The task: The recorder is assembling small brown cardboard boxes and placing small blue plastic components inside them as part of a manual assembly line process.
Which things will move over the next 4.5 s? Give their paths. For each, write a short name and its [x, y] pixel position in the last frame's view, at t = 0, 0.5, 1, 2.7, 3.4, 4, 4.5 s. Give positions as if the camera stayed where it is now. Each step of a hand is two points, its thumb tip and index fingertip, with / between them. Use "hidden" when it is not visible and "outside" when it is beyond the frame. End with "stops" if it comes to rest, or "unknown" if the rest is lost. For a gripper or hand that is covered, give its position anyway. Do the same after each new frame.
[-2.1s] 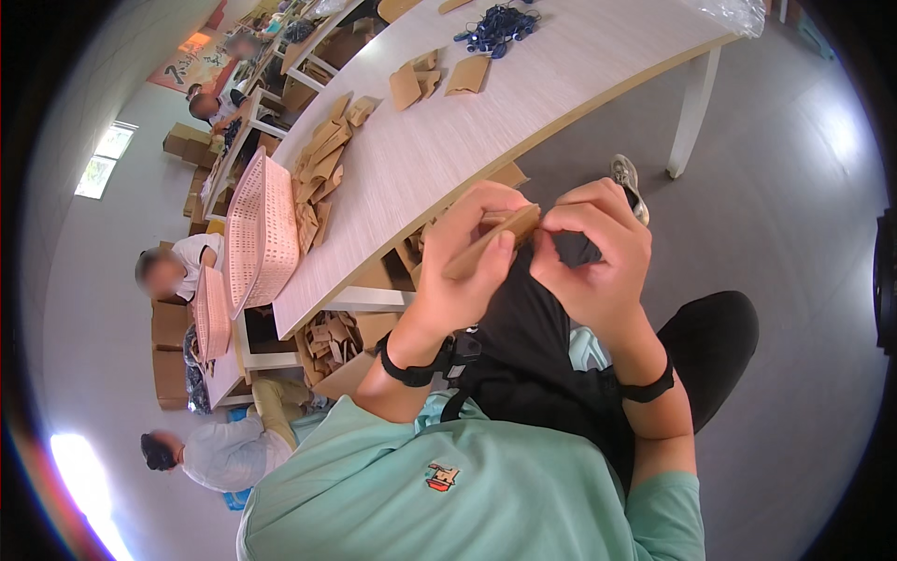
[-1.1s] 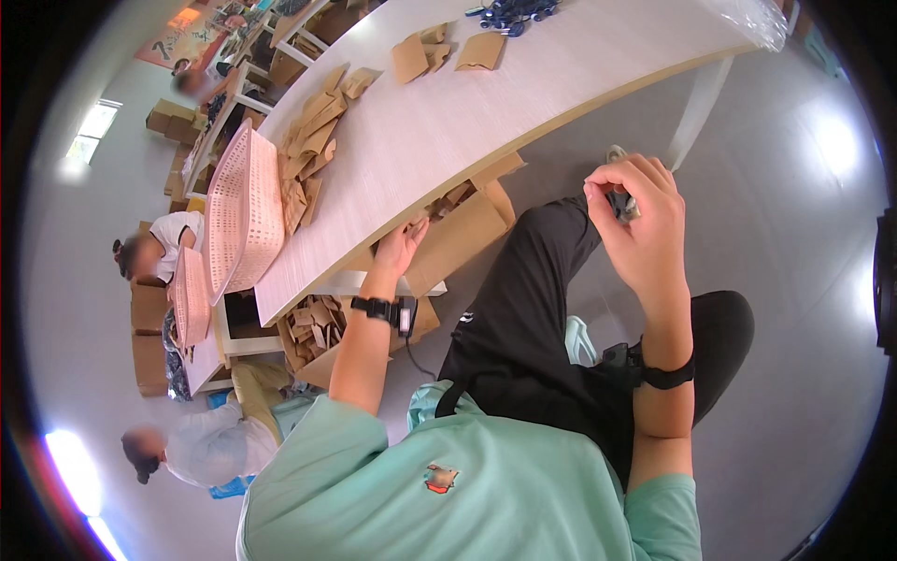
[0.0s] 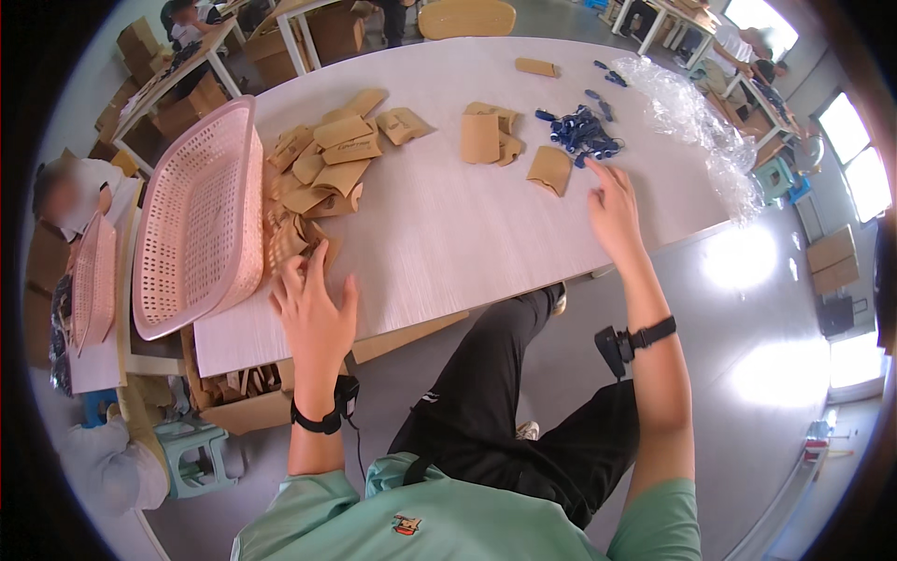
small brown cardboard pillow box: [317, 247] [353, 275] [349, 286] [380, 281] stops
bundled blue earphones: hidden hidden [592, 157] [599, 182] [583, 177] [602, 184] [584, 181]
left hand: [346, 283]/[323, 250] [349, 306]/[351, 263] [348, 307]/[350, 266] unknown
right hand: [595, 192]/[591, 165] [611, 166]/[606, 143] [603, 170]/[607, 152] [614, 183]/[604, 185] [607, 188]/[598, 193] stops

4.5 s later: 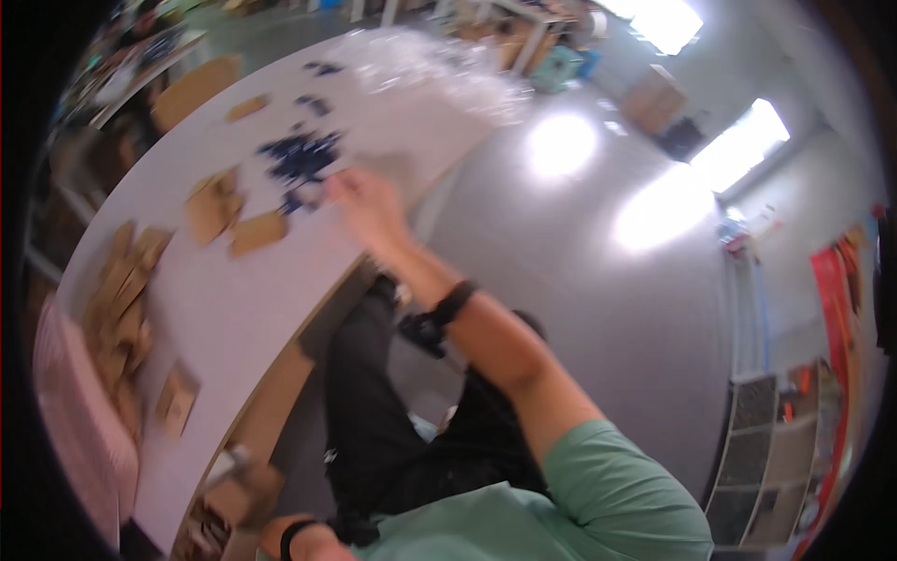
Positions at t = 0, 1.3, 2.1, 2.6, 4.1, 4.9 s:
small brown cardboard pillow box: [175, 400] [219, 386] [354, 409] [333, 385] [358, 373] [385, 374]
bundled blue earphones: [321, 185] [385, 318] [334, 386] [374, 348] [370, 343] [394, 337]
left hand: [396, 526]/[394, 515] [209, 398]/[204, 389] [317, 385]/[257, 320] [315, 371]/[318, 344] [350, 358]/[343, 338] [387, 356]/[376, 338]
right hand: [340, 180]/[340, 186] [411, 293]/[387, 293] [352, 407]/[346, 384] [376, 363]/[383, 350] [389, 340]/[394, 337] [393, 337]/[369, 325]

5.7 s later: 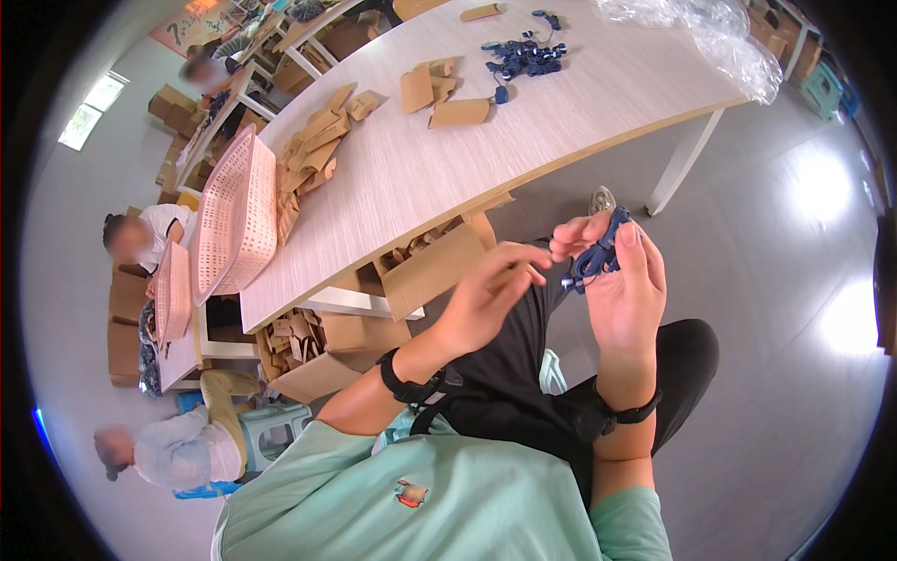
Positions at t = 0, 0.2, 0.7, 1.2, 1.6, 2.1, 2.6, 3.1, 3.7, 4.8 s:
small brown cardboard pillow box: [502, 280] [539, 309] [529, 314] [515, 313] [511, 315] [510, 317] [497, 312] [492, 313] [483, 299] hidden
bundled blue earphones: [598, 254] [597, 265] [597, 258] [592, 258] [582, 260] [566, 264] [563, 263] [548, 272] [550, 272] [521, 323]
left hand: [525, 273]/[538, 251] [565, 323]/[582, 285] [559, 322]/[567, 293] [544, 311]/[552, 287] [539, 309]/[550, 294] [507, 289]/[530, 277] [490, 281]/[520, 283] [486, 273]/[516, 275] [502, 289]/[504, 264] [518, 316]/[510, 262]
right hand: [632, 226]/[588, 232] [640, 237]/[595, 248] [638, 237]/[593, 234] [636, 237]/[593, 234] [622, 243]/[576, 240] [601, 244]/[552, 245] [582, 250]/[544, 247] [535, 275]/[523, 266] [533, 276]/[526, 263] [492, 332]/[492, 304]

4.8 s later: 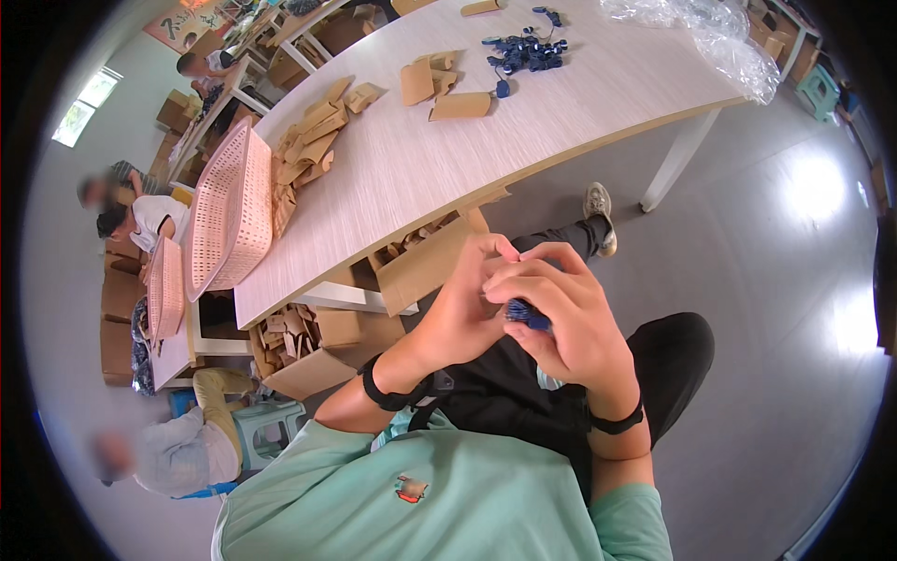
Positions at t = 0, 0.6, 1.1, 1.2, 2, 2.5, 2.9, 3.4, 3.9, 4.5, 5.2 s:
small brown cardboard pillow box: hidden [513, 298] [501, 304] [496, 302] [431, 250] [397, 211] [395, 205] [401, 205] [396, 201] [385, 175] [378, 184]
bundled blue earphones: [526, 314] [558, 261] [520, 282] [509, 289] [417, 234] [387, 204] [387, 200] [392, 199] [381, 194] hidden hidden
left hand: [520, 308]/[514, 254] [542, 309]/[554, 291] [538, 323]/[547, 291] [531, 329]/[543, 298] [457, 265]/[464, 231] [423, 212]/[428, 195] [423, 203]/[429, 183] [425, 206]/[429, 186] [420, 197]/[421, 170] [401, 180]/[385, 158] [365, 180]/[375, 155]
right hand: [498, 323]/[499, 295] [574, 251]/[537, 248] [517, 285]/[492, 274] [508, 296]/[486, 281] [427, 225]/[409, 212] [400, 208]/[381, 195] [396, 206]/[385, 196] [407, 201]/[398, 189] [392, 196]/[376, 179] [378, 168]/[383, 159] [378, 175]/[368, 183]

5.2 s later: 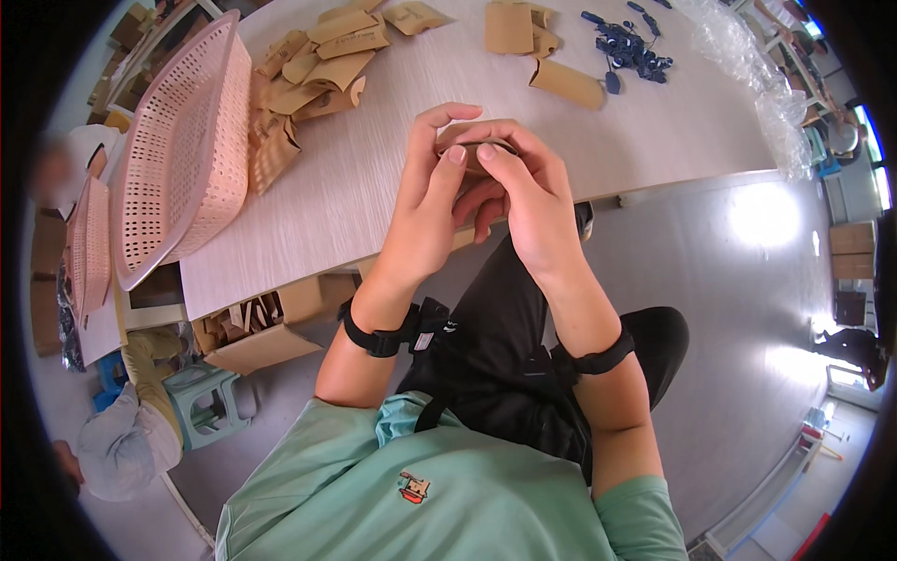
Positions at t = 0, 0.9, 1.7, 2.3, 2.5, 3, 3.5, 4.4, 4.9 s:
small brown cardboard pillow box: [475, 157] [511, 181] [586, 252] [557, 302] [553, 302] [622, 290] [616, 306] [626, 338] [617, 348]
left hand: [457, 146]/[471, 110] [523, 188]/[525, 117] [559, 266]/[576, 207] [523, 306]/[542, 286] [521, 315]/[534, 306] [554, 285]/[605, 240] [603, 286]/[616, 270] [610, 311]/[645, 265] [608, 334]/[636, 305]
right hand: [489, 147]/[459, 150] [503, 179]/[507, 153] [575, 260]/[592, 247] [557, 317]/[587, 321] [566, 321]/[589, 321] [601, 292]/[611, 278] [633, 303]/[628, 295] [628, 308]/[636, 293] [634, 320]/[645, 314]

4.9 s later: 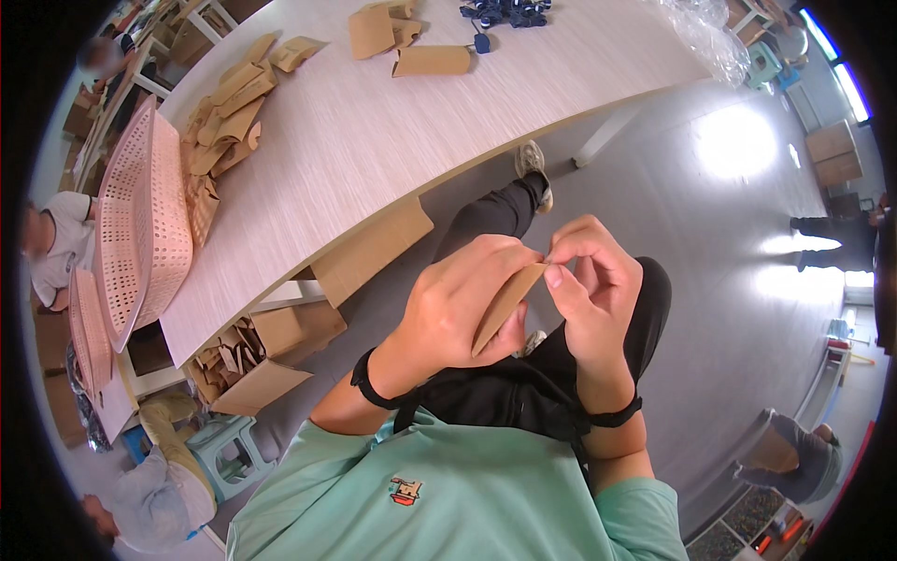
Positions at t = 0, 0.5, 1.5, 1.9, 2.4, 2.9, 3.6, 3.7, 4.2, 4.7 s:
small brown cardboard pillow box: [506, 306] [452, 267] [440, 305] [290, 185] [277, 189] stops
small brown cardboard pillow box: [432, 60] [432, 60] [432, 60] [432, 60] [408, 106] [406, 163] [373, 167] [372, 170] [355, 201] [456, 237]
bundled blue earphones: hidden hidden hidden hidden hidden [531, 10] [592, 25] [601, 17] [520, 209] [519, 240]
left hand: [516, 294]/[531, 255] [430, 234]/[485, 233] [458, 302]/[479, 268] [311, 176]/[284, 144] [337, 187]/[275, 130] [413, 179]/[401, 167] [390, 175]/[389, 153] [384, 175]/[385, 155] [404, 206]/[397, 168] [505, 262]/[508, 228]
right hand: [544, 272]/[554, 263] [523, 275]/[526, 276] [494, 293]/[502, 285] [459, 140]/[465, 126] [417, 96]/[415, 84] [533, 39]/[532, 23] [605, 5]/[590, 2] outside [550, 179]/[534, 167] [528, 257]/[514, 217]

